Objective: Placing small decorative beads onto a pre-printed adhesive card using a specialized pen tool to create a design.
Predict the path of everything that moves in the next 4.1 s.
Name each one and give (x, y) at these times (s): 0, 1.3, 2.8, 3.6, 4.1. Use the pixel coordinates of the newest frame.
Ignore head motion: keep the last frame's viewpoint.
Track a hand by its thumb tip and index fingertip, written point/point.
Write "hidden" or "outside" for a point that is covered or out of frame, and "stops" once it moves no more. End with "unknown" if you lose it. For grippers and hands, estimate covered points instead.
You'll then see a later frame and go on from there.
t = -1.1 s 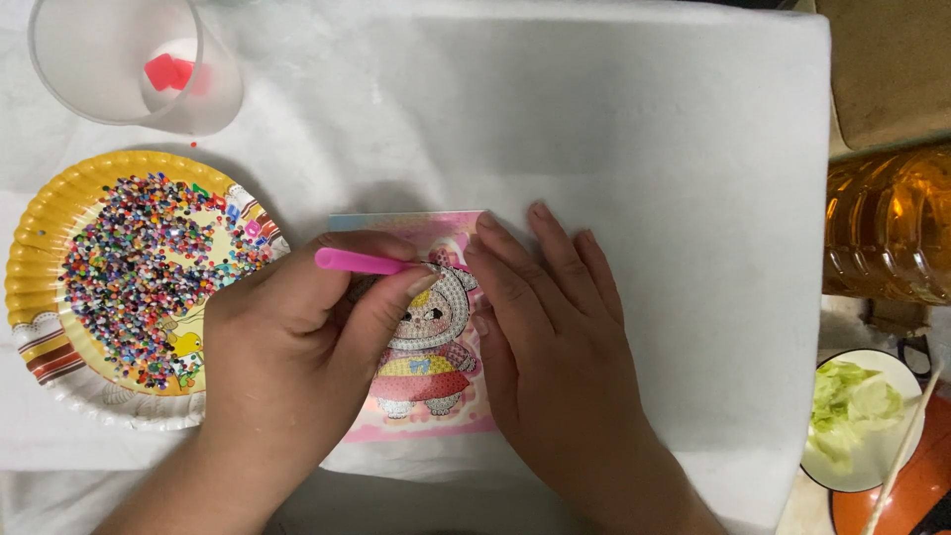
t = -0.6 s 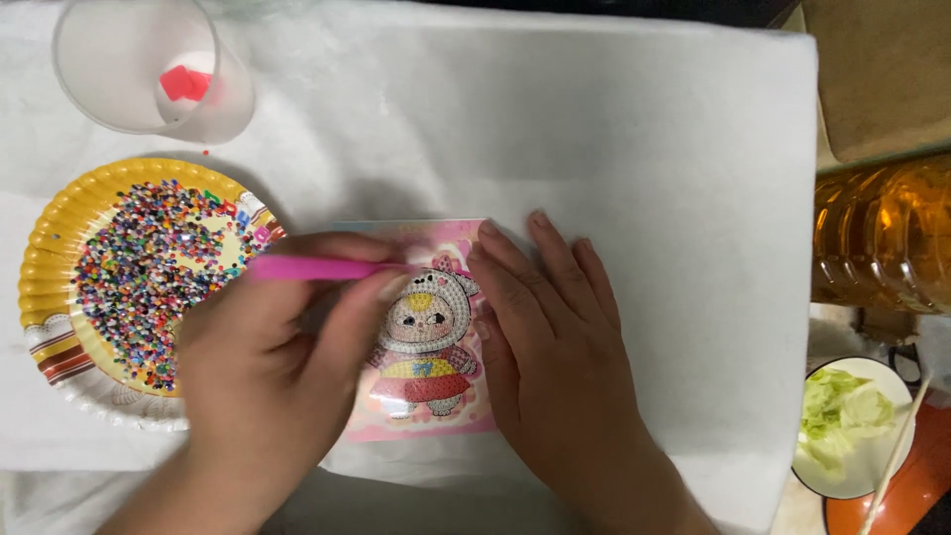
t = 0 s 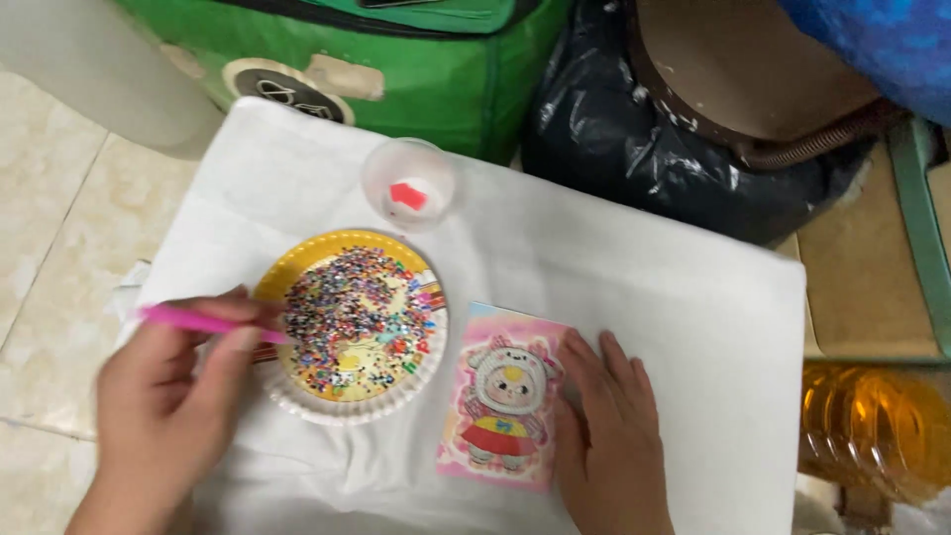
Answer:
pink applicator pen: (212, 324) (219, 304) (276, 326) stops
left hand: (248, 331)/(252, 319) (245, 310)/(250, 300) (288, 325)/(290, 324) (290, 326)/(293, 325) (294, 331)/(301, 332)

